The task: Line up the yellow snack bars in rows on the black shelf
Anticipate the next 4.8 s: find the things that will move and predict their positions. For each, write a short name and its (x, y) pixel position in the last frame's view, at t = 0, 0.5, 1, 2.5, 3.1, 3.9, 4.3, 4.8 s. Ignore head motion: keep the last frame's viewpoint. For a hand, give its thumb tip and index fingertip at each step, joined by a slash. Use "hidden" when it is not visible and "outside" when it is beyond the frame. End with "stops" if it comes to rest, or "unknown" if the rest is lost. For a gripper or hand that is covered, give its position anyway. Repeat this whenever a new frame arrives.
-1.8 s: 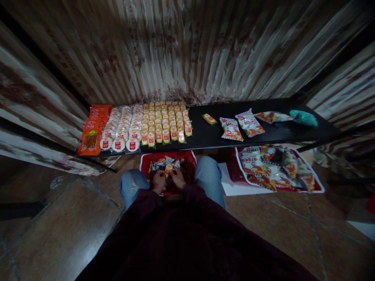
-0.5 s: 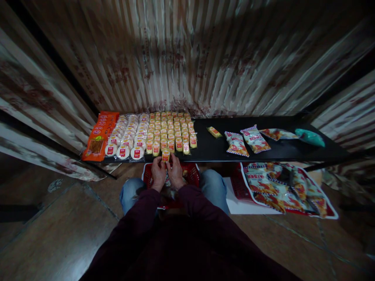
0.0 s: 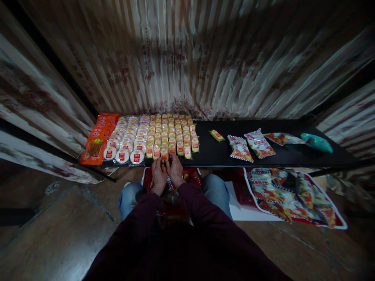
left hand: (162, 166)/(163, 158) (162, 162)/(162, 156) (160, 162)/(160, 154) (160, 160)/(156, 151) (163, 161)/(157, 151) (163, 161)/(159, 151) (167, 162)/(161, 152) (167, 161)/(162, 151)

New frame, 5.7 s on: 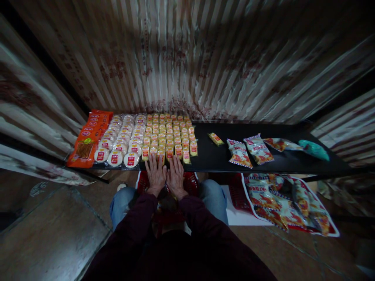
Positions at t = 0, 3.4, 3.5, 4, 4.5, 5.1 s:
yellow snack bar: hidden (167, 196) (168, 194) (170, 197) (169, 205) (168, 201)
left hand: (164, 167)/(160, 155) (166, 203)/(167, 195) (166, 203)/(167, 194) (169, 207)/(168, 200) (164, 203)/(161, 195) (166, 201)/(162, 202)

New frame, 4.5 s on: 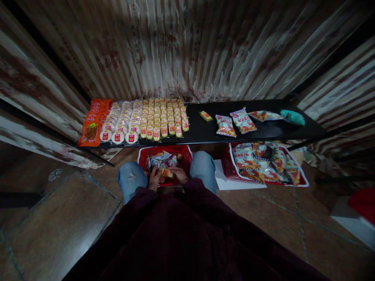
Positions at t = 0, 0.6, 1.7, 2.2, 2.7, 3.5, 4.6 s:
yellow snack bar: (167, 173) (166, 168) (167, 165) (167, 159) (167, 144) (165, 135) (165, 133)
left hand: (163, 170)/(160, 166) (164, 168)/(161, 169) (167, 168)/(164, 168) (167, 166)/(165, 165) (166, 150)/(164, 149) (163, 146)/(165, 140) (166, 143)/(166, 135)
right hand: (169, 170)/(168, 170) (169, 167)/(170, 163) (169, 166)/(170, 165) (168, 164)/(168, 161) (169, 150)/(171, 141) (168, 140)/(168, 133) (170, 140)/(169, 135)

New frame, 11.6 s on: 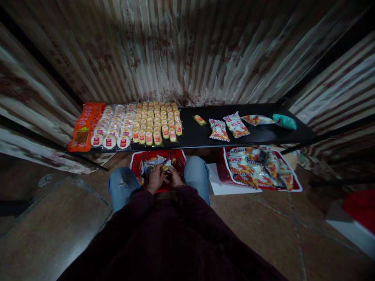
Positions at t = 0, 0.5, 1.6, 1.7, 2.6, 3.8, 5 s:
yellow snack bar: (165, 169) (166, 171) (165, 168) (165, 168) (165, 158) (168, 149) (168, 138)
left hand: (161, 173)/(163, 167) (161, 176)/(165, 168) (160, 177)/(164, 169) (160, 177)/(165, 168) (162, 169)/(166, 158) (164, 159)/(167, 149) (166, 152)/(169, 143)
right hand: (168, 166)/(166, 170) (168, 168)/(168, 164) (167, 169)/(167, 162) (166, 168)/(167, 162) (168, 163)/(169, 156) (169, 154)/(171, 148) (170, 144)/(170, 140)

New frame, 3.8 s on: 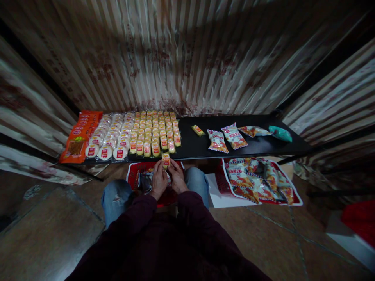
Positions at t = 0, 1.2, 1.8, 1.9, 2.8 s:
yellow snack bar: (166, 161) (167, 149) (165, 148) stops
left hand: (162, 171)/(165, 161) (164, 165)/(167, 155) stops
right hand: (167, 167)/(169, 160) (168, 155)/(168, 152) (168, 154)/(168, 150) (169, 154)/(168, 151) (171, 153)/(169, 150)

